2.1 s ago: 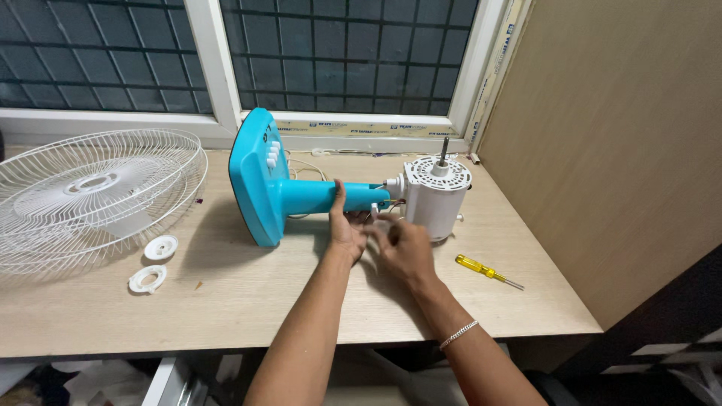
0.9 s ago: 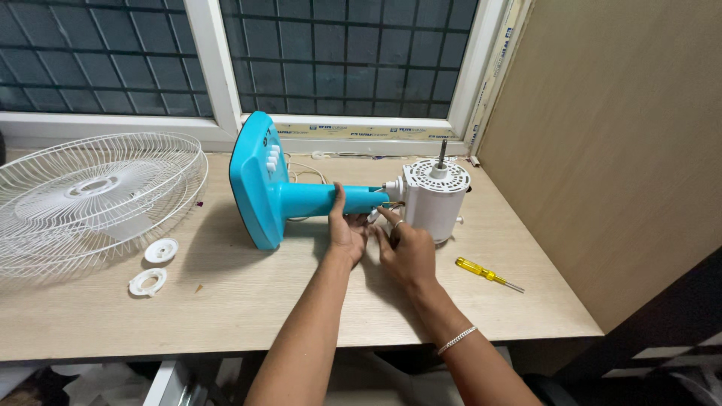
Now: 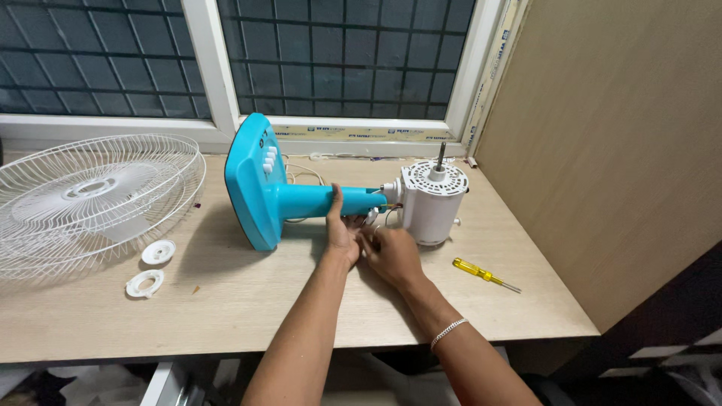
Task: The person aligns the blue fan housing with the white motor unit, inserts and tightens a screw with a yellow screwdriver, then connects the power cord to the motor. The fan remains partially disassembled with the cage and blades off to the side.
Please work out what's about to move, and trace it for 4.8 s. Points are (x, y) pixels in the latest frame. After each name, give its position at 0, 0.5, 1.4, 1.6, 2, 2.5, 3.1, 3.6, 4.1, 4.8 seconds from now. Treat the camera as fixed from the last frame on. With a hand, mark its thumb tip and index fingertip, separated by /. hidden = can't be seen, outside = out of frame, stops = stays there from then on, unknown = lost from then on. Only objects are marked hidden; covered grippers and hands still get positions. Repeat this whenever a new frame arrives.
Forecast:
right hand: (361, 238)/(360, 232) (375, 226)/(378, 209) (376, 225)/(376, 208) (369, 227)/(372, 216) (372, 226)/(376, 218) (366, 230)/(367, 220) (370, 229)/(369, 219) (371, 233)/(363, 206) (377, 230)/(375, 210) (369, 233)/(368, 218)

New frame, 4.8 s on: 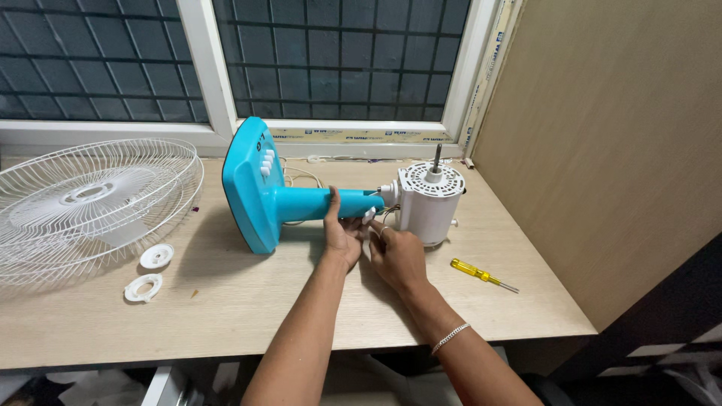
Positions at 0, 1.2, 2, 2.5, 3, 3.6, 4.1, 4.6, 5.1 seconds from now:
right hand: (369, 237)/(368, 222) (371, 245)/(365, 209) (375, 236)/(377, 216) (364, 249)/(358, 221) (373, 243)/(361, 210) (376, 231)/(364, 206) (366, 237)/(366, 225) (375, 229)/(376, 208) (374, 231)/(370, 206)

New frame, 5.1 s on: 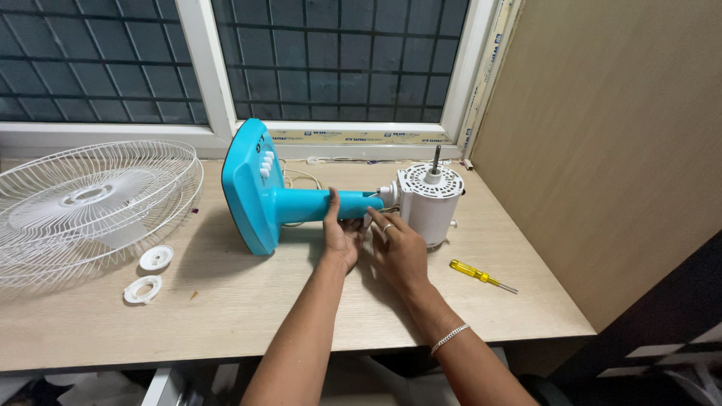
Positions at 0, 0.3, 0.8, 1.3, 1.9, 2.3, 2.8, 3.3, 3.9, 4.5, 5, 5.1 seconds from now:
left hand: (330, 194)/(352, 199) (330, 194)/(352, 199) (329, 194)/(357, 201) (327, 195)/(352, 200) (361, 215)/(362, 209) (359, 216)/(363, 214) (355, 217)/(360, 217) (357, 213)/(360, 212) (357, 213)/(360, 212) (347, 216)/(353, 215) (357, 217)/(359, 215) (358, 216)/(358, 216)
right hand: (372, 231)/(369, 207) (374, 231)/(375, 218) (368, 233)/(370, 225) (372, 230)/(372, 209) (365, 246)/(367, 224) (372, 231)/(379, 222) (372, 231)/(376, 213) (368, 238)/(371, 217) (370, 237)/(369, 205) (372, 242)/(371, 220) (379, 235)/(377, 219) (378, 237)/(375, 211)

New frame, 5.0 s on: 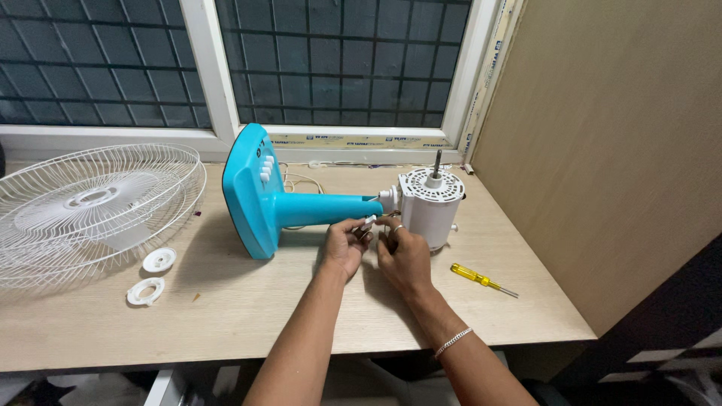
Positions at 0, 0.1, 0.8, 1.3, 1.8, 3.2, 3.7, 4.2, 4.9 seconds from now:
right hand: (380, 239)/(379, 222) (379, 240)/(376, 214) (371, 245)/(370, 223) (375, 233)/(376, 220) (368, 243)/(367, 225) (396, 226)/(405, 209) (407, 221)/(460, 200) (413, 220)/(460, 199) (369, 227)/(380, 221)

